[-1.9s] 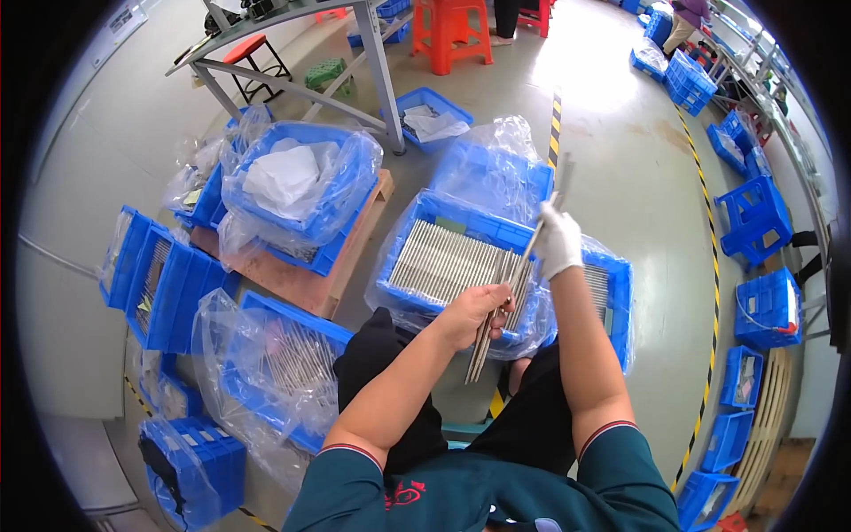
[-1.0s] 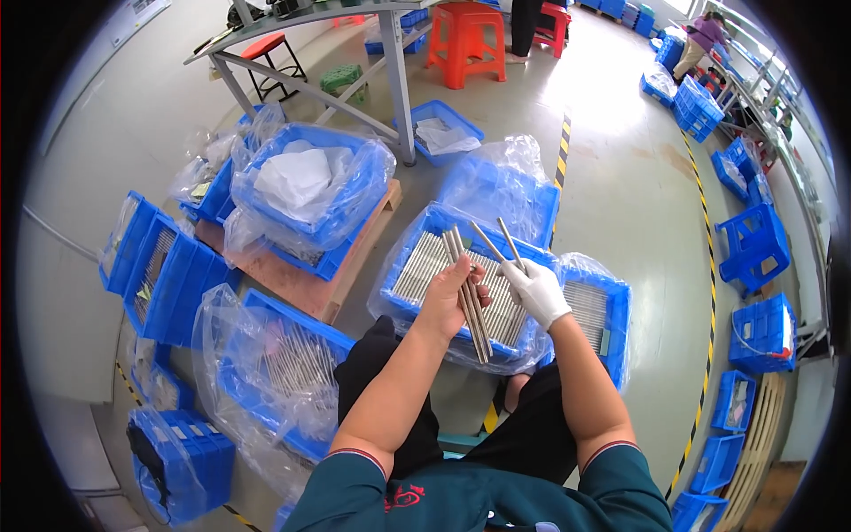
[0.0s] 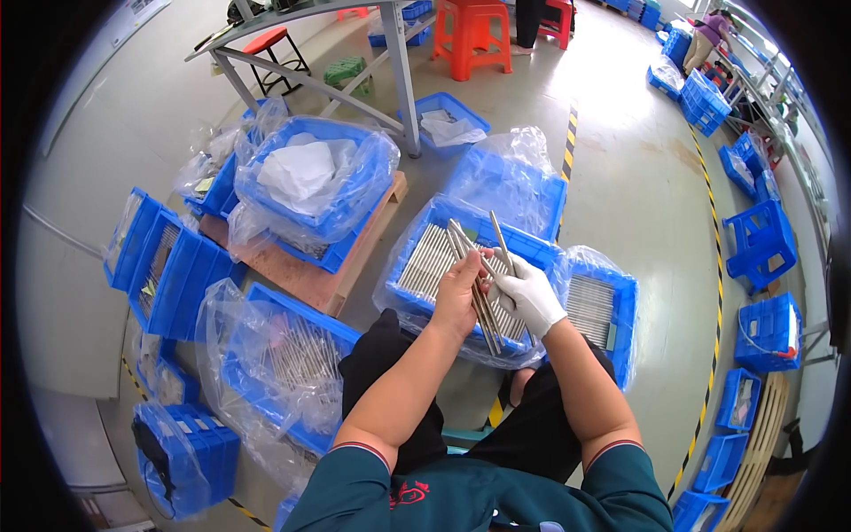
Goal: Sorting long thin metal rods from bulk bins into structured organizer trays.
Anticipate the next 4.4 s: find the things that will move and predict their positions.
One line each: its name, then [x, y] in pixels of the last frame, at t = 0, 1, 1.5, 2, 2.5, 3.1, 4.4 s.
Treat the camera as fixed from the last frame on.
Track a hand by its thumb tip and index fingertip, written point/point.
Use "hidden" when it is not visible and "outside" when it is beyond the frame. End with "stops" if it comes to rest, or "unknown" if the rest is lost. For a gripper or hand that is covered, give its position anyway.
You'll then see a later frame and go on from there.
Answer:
bundle of thin metal rods: [475, 287] [479, 289] [506, 325] [495, 313] [464, 283] [472, 289] [477, 292]
left hand: [471, 250]/[487, 252] [481, 255]/[492, 272] [515, 291]/[518, 313] [496, 273]/[509, 295] [461, 243]/[475, 257] [470, 251]/[486, 261] [483, 256]/[497, 267]
right hand: [498, 275]/[490, 255] [511, 250]/[503, 257] [568, 215]/[564, 231] [499, 262]/[507, 276] [518, 269]/[503, 271] [498, 280]/[493, 257] [493, 265]/[491, 284]

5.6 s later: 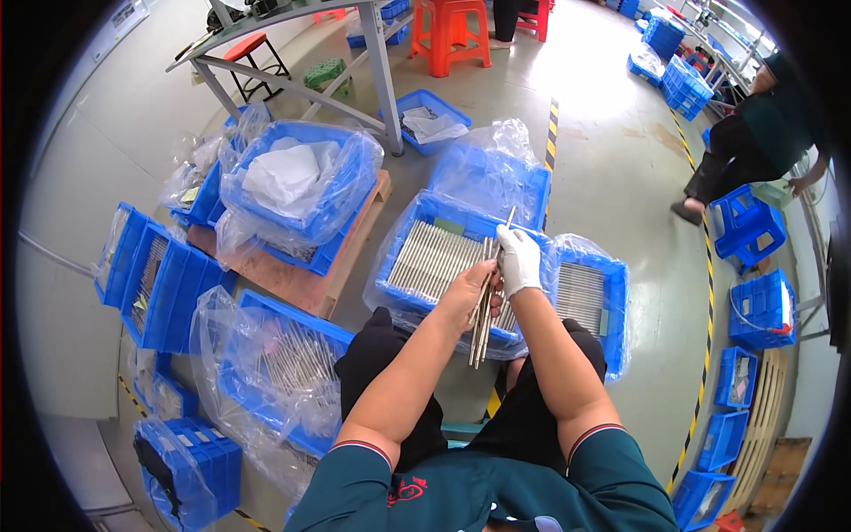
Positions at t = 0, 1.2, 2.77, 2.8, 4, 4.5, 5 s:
bundle of thin metal rods: [485, 299] [484, 296] [526, 295] [527, 295] [518, 304] [514, 293] [514, 293]
left hand: [493, 259]/[494, 281] [480, 257]/[491, 279] [443, 223]/[459, 243] [445, 223]/[460, 243] [459, 232]/[473, 254] [459, 237]/[475, 257] [469, 241]/[486, 259]
right hand: [502, 226]/[501, 244] [489, 255]/[496, 261] [546, 281]/[548, 268] [542, 279]/[544, 267] [514, 297]/[517, 296] [511, 253]/[516, 252] [502, 266]/[521, 264]

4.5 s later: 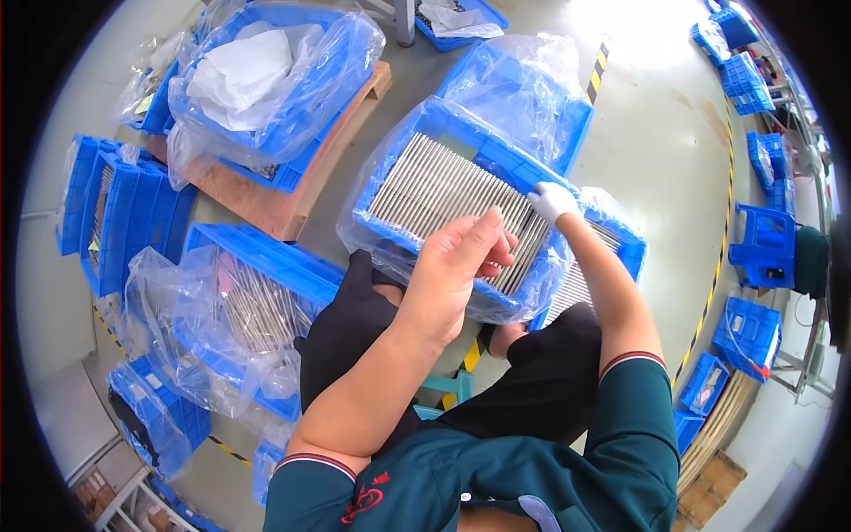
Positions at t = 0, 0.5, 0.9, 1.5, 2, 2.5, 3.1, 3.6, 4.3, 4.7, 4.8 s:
bundle of thin metal rods: hidden hidden hidden hidden [591, 250] [588, 251] [566, 274] [608, 273] [524, 229] [532, 222] [535, 219]
left hand: [488, 212]/[504, 246] [501, 219]/[518, 248] [537, 260]/[545, 286] [509, 250]/[512, 276] [503, 247]/[505, 275] [506, 233]/[510, 260] [504, 238]/[509, 265] [490, 213]/[501, 243] [384, 146]/[427, 152] [407, 145]/[442, 146] [422, 150]/[454, 152]
right hand: [529, 195]/[535, 194] [514, 207]/[536, 207] [516, 205]/[534, 205] [606, 202]/[609, 193] [595, 296]/[596, 292] [592, 267]/[592, 263] [571, 287]/[571, 286] [599, 283]/[597, 291] [508, 258]/[511, 259] [512, 249]/[514, 246] [513, 249]/[515, 237]

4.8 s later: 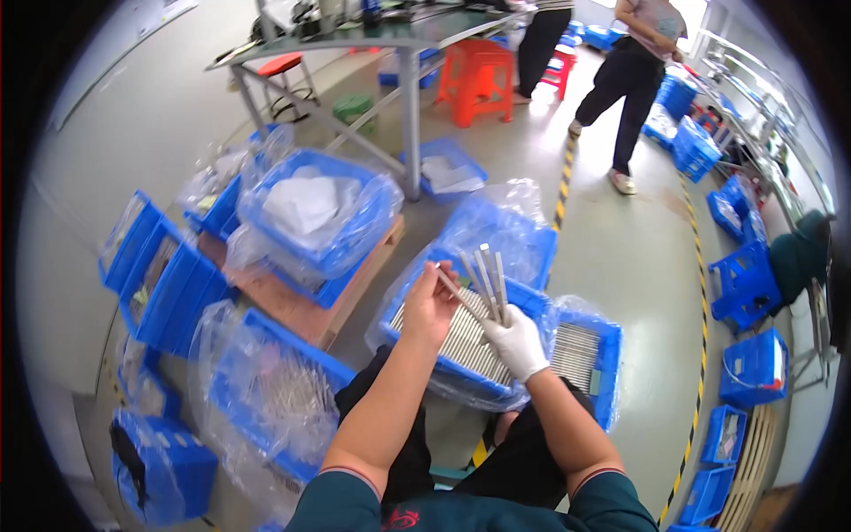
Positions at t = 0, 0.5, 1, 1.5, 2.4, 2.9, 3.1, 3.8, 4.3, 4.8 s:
bundle of thin metal rods: [495, 301] [486, 298] [493, 298] [521, 290] [497, 299] [488, 308] [486, 309] [493, 300] [512, 290] [512, 297]
left hand: [425, 266]/[443, 268] [449, 282]/[462, 282] [468, 300]/[480, 301] [484, 315]/[492, 332] [500, 338]/[503, 349] [416, 271]/[431, 279] [415, 272]/[434, 277] [464, 299]/[479, 302] [473, 306]/[478, 323] [490, 314]/[494, 333]
right hand: [484, 321]/[485, 316] [476, 308]/[475, 311] [478, 305]/[477, 306] [505, 284]/[503, 296] [479, 305]/[484, 309] [482, 315]/[482, 326] [479, 319]/[479, 324] [481, 309]/[478, 307] [497, 290]/[495, 298] [495, 290]/[500, 302]

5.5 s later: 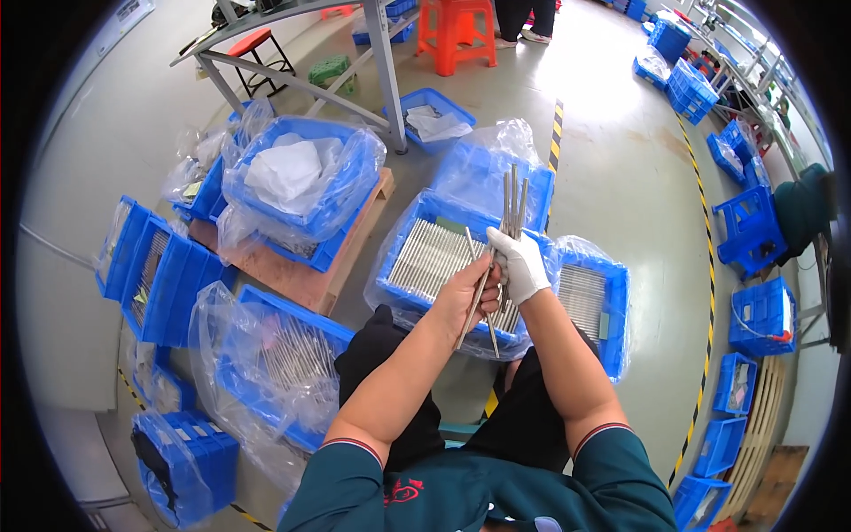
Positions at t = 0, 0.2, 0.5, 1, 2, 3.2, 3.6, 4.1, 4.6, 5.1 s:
bundle of thin metal rods: [512, 237] [510, 234] [512, 233] [519, 231] [522, 230] [572, 229] [497, 249] [505, 240] [476, 257] [465, 264]
left hand: [486, 256]/[492, 277] [492, 260]/[491, 280] [483, 256]/[499, 276] [488, 255]/[500, 272] [494, 260]/[503, 278] [498, 278]/[502, 300] [496, 272]/[507, 293] [437, 228]/[453, 240] [434, 228]/[455, 229] [465, 244]/[480, 242]
right hand: [491, 231]/[498, 244] [490, 232]/[498, 243] [493, 228]/[499, 241] [497, 226]/[501, 240] [499, 224]/[506, 235] [565, 204]/[561, 222] [481, 249]/[483, 260] [500, 245]/[496, 261] [489, 263]/[481, 259] [484, 254]/[479, 239]

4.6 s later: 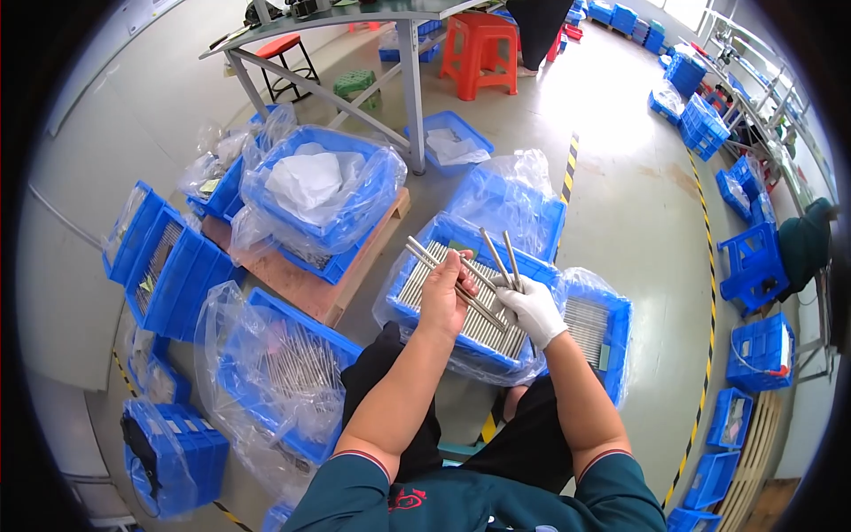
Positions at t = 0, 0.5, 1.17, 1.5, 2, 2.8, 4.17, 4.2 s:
bundle of thin metal rods: [489, 283] [478, 289] [471, 292] [476, 293] [477, 301] [492, 331] [459, 285] [459, 285]
left hand: [451, 252]/[471, 254] [480, 270]/[494, 268] [469, 269]/[482, 272] [479, 270]/[487, 281] [478, 271]/[484, 288] [506, 302]/[503, 325] [444, 251]/[465, 253] [445, 251]/[465, 254]
right hand: [501, 290]/[493, 285] [497, 280]/[493, 265] [483, 280]/[478, 270] [486, 279]/[481, 274] [500, 261]/[497, 267] [588, 232]/[582, 247] [497, 295]/[492, 298] [497, 295]/[492, 298]

